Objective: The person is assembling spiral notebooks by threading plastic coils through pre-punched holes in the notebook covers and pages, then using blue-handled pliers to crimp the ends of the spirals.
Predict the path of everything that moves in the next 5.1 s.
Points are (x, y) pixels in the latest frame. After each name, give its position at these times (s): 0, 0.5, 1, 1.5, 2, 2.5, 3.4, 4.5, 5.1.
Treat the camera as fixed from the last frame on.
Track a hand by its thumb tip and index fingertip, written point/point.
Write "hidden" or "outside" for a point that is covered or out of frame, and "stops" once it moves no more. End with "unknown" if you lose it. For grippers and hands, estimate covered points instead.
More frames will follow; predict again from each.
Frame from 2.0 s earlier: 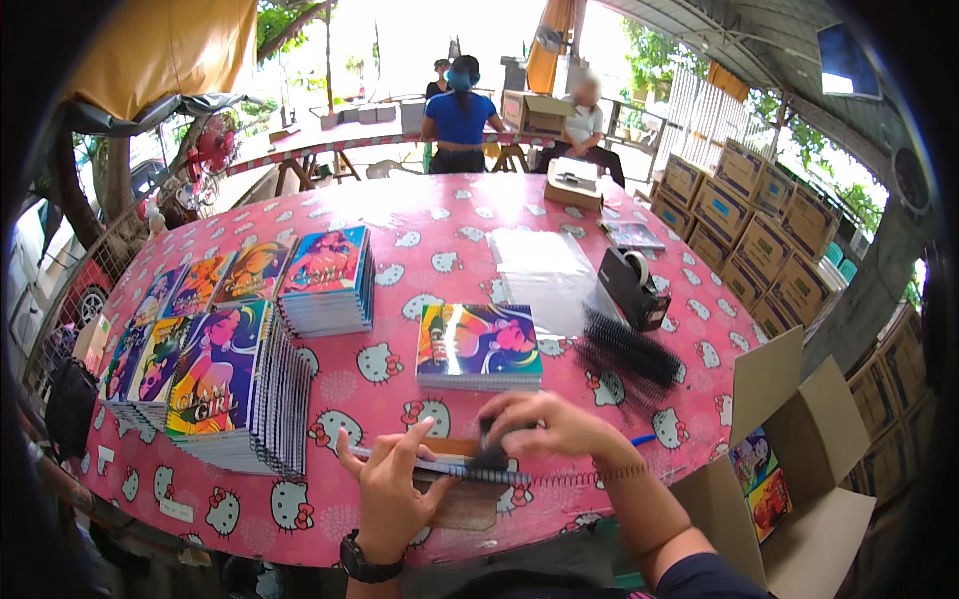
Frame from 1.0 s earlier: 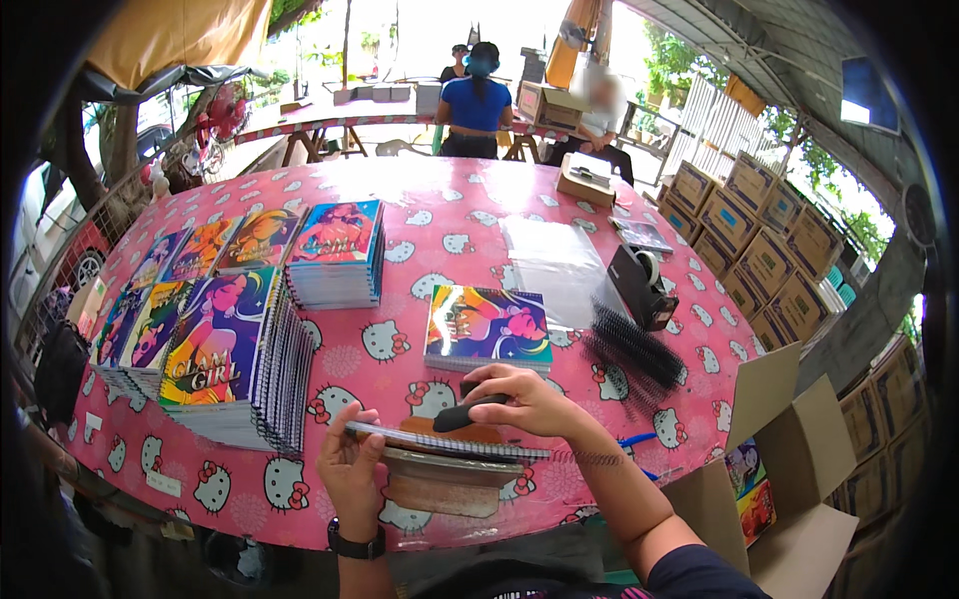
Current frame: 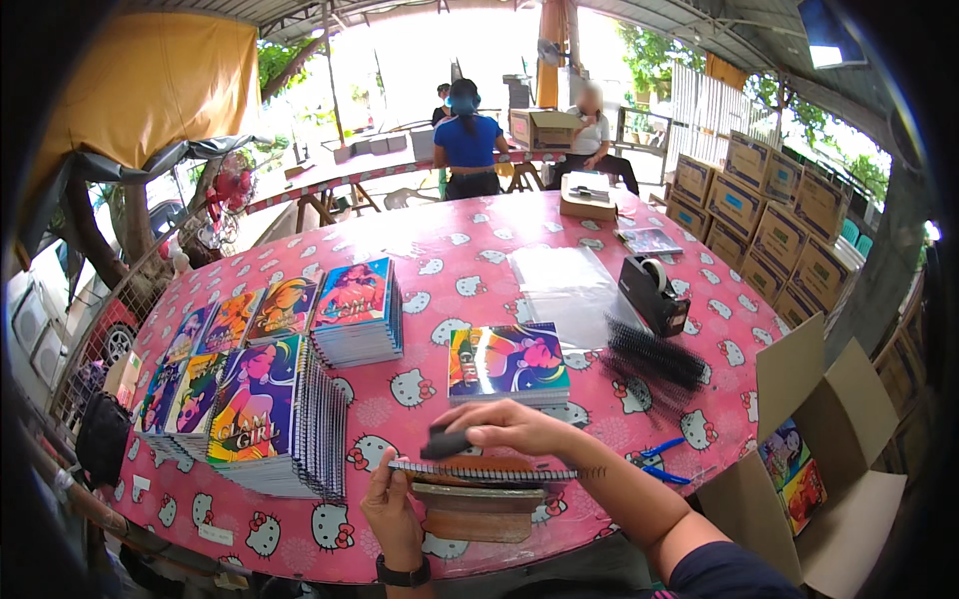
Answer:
black rubber pad: (445, 442) (511, 435) stops
Glam Girl notebook: (479, 475) (469, 479) (480, 472) (491, 476) (486, 481) (467, 485) (269, 394) (255, 396) (255, 396)
Glam Girl notebook: (508, 359) (508, 359) (508, 359) (508, 359) (508, 359) (508, 359) (508, 359) (513, 357) (478, 414)
black spiral coil: (494, 475) (483, 477) (483, 467) (496, 472) (499, 481) (458, 478) (321, 389) hidden hidden
left hand: (397, 467)/(388, 446) (382, 473)/(384, 458) (395, 462)/(397, 448) (404, 466)/(403, 450) (463, 481)/(451, 477) (468, 479)/(451, 465) (213, 435)/(203, 426) (275, 535)/(253, 512) (404, 459)/(377, 428)
right hand: (457, 440)/(444, 435) (557, 444)/(525, 390) (727, 328)/(636, 288) (583, 397)/(561, 391) (474, 494)/(460, 468) (475, 494)/(450, 458) (297, 321)/(294, 317) (558, 364)/(571, 357) (562, 429)/(579, 414)

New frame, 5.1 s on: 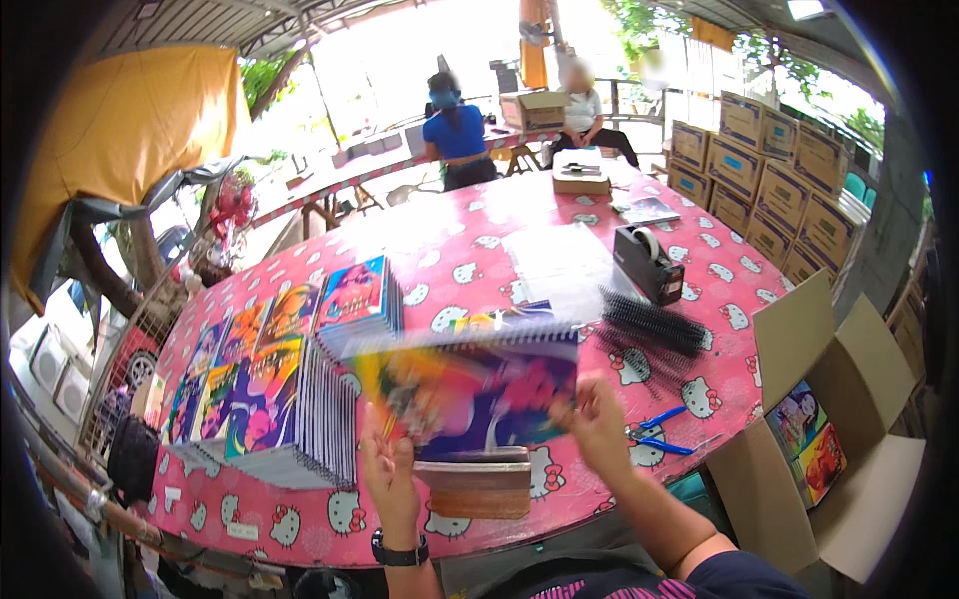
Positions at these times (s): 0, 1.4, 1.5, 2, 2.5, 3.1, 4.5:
black rubber pad: (504, 412) (504, 412) (504, 412) (504, 412) (504, 412) (504, 412) (527, 419)
Glam Girl notebook: (468, 395) (457, 461) (459, 461) (464, 456) (470, 452) (452, 450) (449, 454)
black spiral coil: hidden hidden hidden (651, 355) (641, 336) (582, 431) (589, 475)
left hand: (401, 441)/(376, 415) (377, 444)/(380, 430) (382, 445)/(388, 434) (383, 441)/(389, 431) (458, 458)/(402, 426) (529, 450)/(526, 442) (548, 454)/(534, 446)
right hand: (552, 406)/(568, 390) (548, 409)/(540, 399) (598, 379)/(600, 363) (636, 359)/(632, 341) (646, 333)/(637, 301) (563, 438)/(552, 423) (542, 428)/(522, 418)

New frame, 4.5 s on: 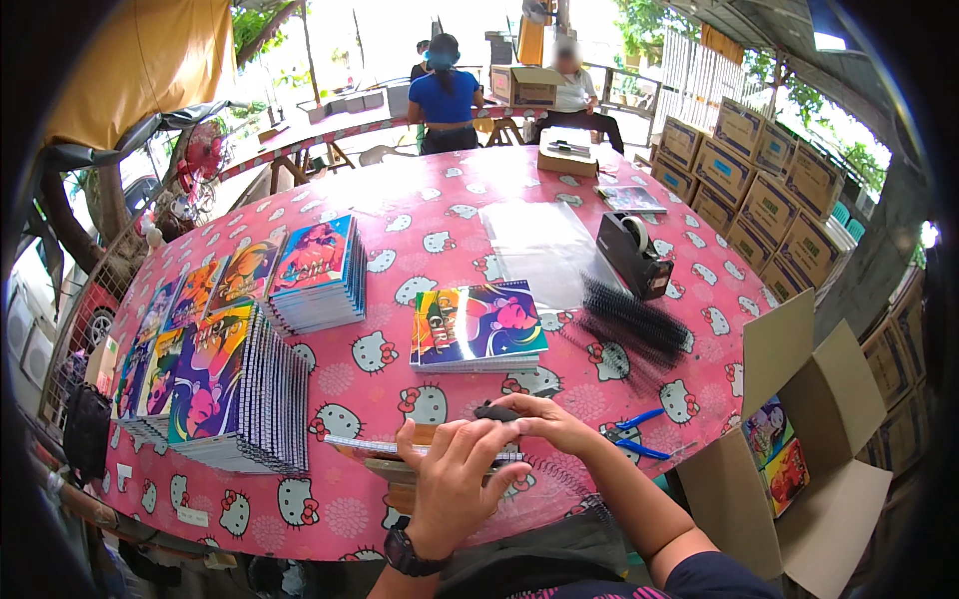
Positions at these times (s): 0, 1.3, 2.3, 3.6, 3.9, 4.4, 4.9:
black rubber pad: (498, 413) (476, 429) (461, 402) (481, 416) (466, 405) (454, 411) (436, 413)
black spiral coil: (562, 478) (553, 458) (510, 453) (497, 448) (476, 447) (481, 456) (460, 450)
left hand: (524, 460)/(509, 448) (458, 462)/(418, 411) (387, 441)/(339, 410) (425, 447)/(318, 418) (419, 451)/(329, 412) (373, 440)/(338, 407) (356, 437)/(344, 411)
right hand: (514, 424)/(490, 409) (500, 430)/(486, 421) (478, 417)/(458, 399) (499, 418)/(486, 410) (488, 422)/(470, 414) (471, 420)/(452, 406) (424, 420)/(418, 410)

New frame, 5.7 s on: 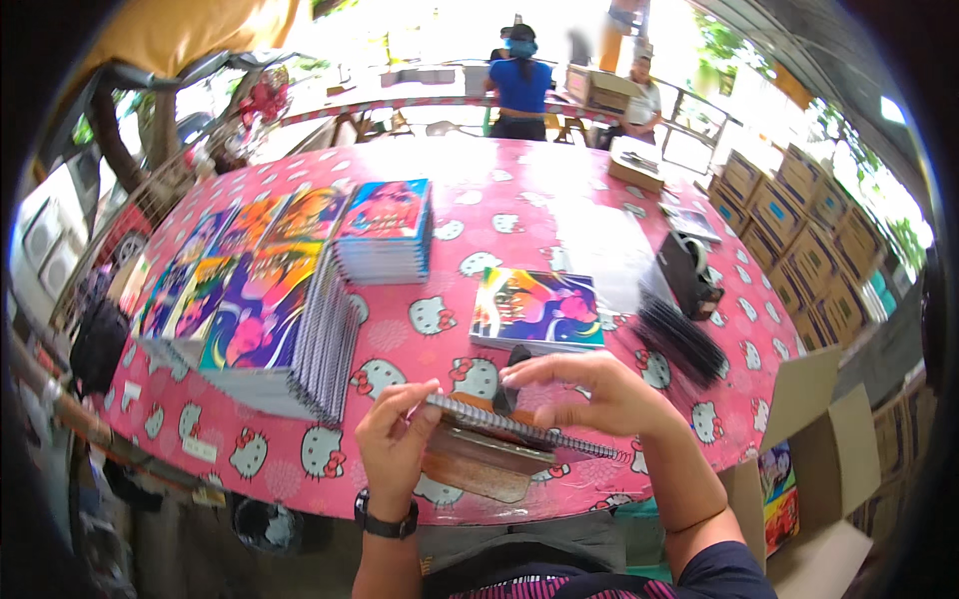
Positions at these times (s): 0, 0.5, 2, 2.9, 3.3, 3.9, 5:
Glam Girl notebook: (502, 427) (562, 445) (275, 302) (265, 296) stops
Glam Girl notebook: (538, 307) (538, 307) (538, 307) (538, 307) (551, 299) (492, 401) (492, 424)
black spiral coil: (524, 430) (559, 444) (339, 300) hidden hidden hidden hidden
left hand: (442, 408)/(436, 383) (517, 442)/(512, 437) (212, 344)/(213, 329) (194, 428)/(174, 403) (336, 436)/(300, 403) (402, 386)/(404, 370) (387, 385)/(393, 377)
right hand: (532, 425)/(509, 374) (535, 452)/(532, 408) (321, 226)/(318, 225) (551, 281)/(558, 273) (604, 317)/(615, 312) (567, 444)/(584, 428) (589, 396)/(590, 377)

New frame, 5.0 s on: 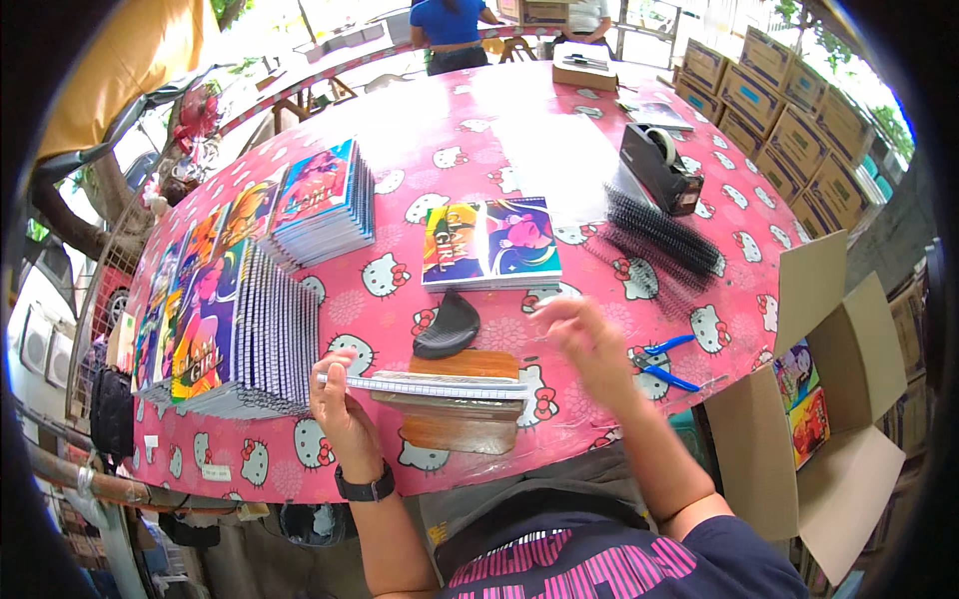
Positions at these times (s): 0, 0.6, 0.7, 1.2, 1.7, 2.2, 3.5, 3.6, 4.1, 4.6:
black rubber pad: (448, 326) (448, 326) (448, 326) (448, 326) (448, 326) (448, 326) (541, 338) (553, 367) (512, 375) (463, 360)
Glam Girl notebook: (435, 388) (453, 386) (453, 386) (431, 380) (413, 379) (415, 386) (431, 388) (443, 392) (432, 389) (425, 389)
black spiral coil: hidden (651, 243) (631, 308) (578, 368) (572, 383) (597, 397) (591, 382) (606, 383) (584, 396) (548, 389)
left hand: (338, 366)/(343, 355) (358, 372)/(314, 339) (467, 394)/(378, 339) (548, 387)/(525, 370) (524, 388)/(528, 371) (551, 394)/(537, 382) (508, 404)/(476, 342) (498, 400)/(460, 338) (466, 393)/(418, 331) (457, 392)/(417, 341)
right hand: (557, 327)/(555, 305) (647, 255)/(639, 228) (623, 307)/(609, 276) (578, 380)/(561, 359) (569, 380)/(563, 366) (509, 338)/(494, 301) (556, 363)/(542, 347) (571, 374)/(542, 363) (526, 365)/(509, 350) (494, 359)/(479, 350)

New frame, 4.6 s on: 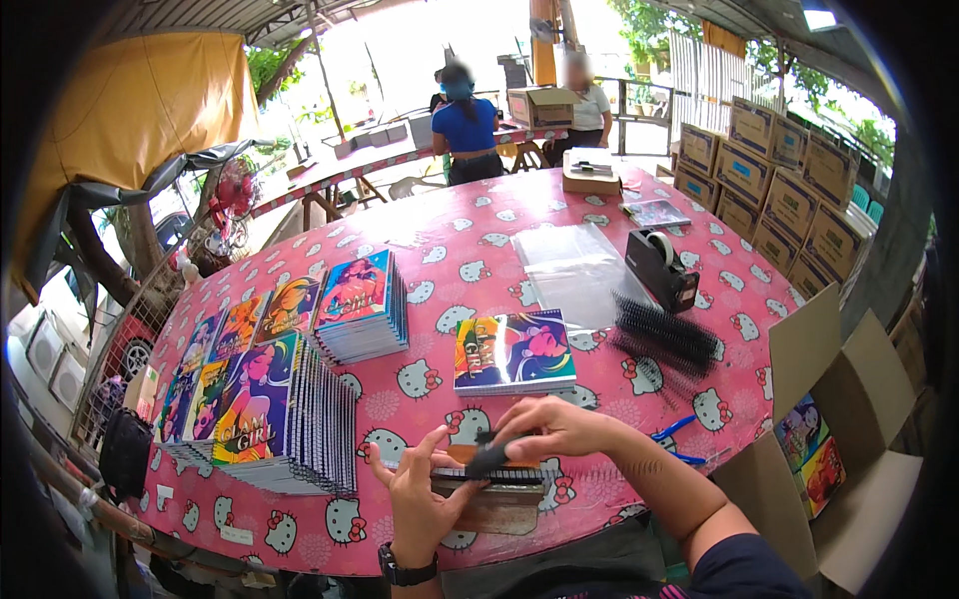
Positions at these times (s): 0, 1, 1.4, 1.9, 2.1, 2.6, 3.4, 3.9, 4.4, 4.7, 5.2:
black rubber pad: (490, 452) (482, 431) (459, 464) (428, 464) (425, 466) (472, 438) stops
Glam Girl notebook: (462, 473) (467, 470) (479, 479) (471, 478) (471, 478) (491, 468) (415, 474) (242, 383) (266, 398) (253, 399) (253, 399)
black spiral coil: (562, 473) (534, 471) (532, 480) (509, 482) (501, 483) (499, 465) (446, 458) (301, 375) (321, 392) hidden hidden
left hand: (484, 480)/(450, 437) (406, 469)/(377, 441) (394, 470)/(377, 447) (387, 466)/(381, 444) (391, 467)/(386, 446) (467, 470)/(455, 453) (458, 455)/(418, 429) (222, 438)/(202, 429) (203, 446)/(206, 427) (200, 495)/(186, 481) (316, 501)/(291, 486)
right hand: (516, 451)/(502, 445) (483, 451)/(476, 439) (472, 451)/(460, 445) (451, 444)/(445, 435) (442, 451)/(435, 444) (490, 484)/(472, 450) (465, 458)/(444, 427) (287, 299)/(288, 300) (300, 321)/(293, 318) (442, 312)/(444, 311) (565, 351)/(578, 355)

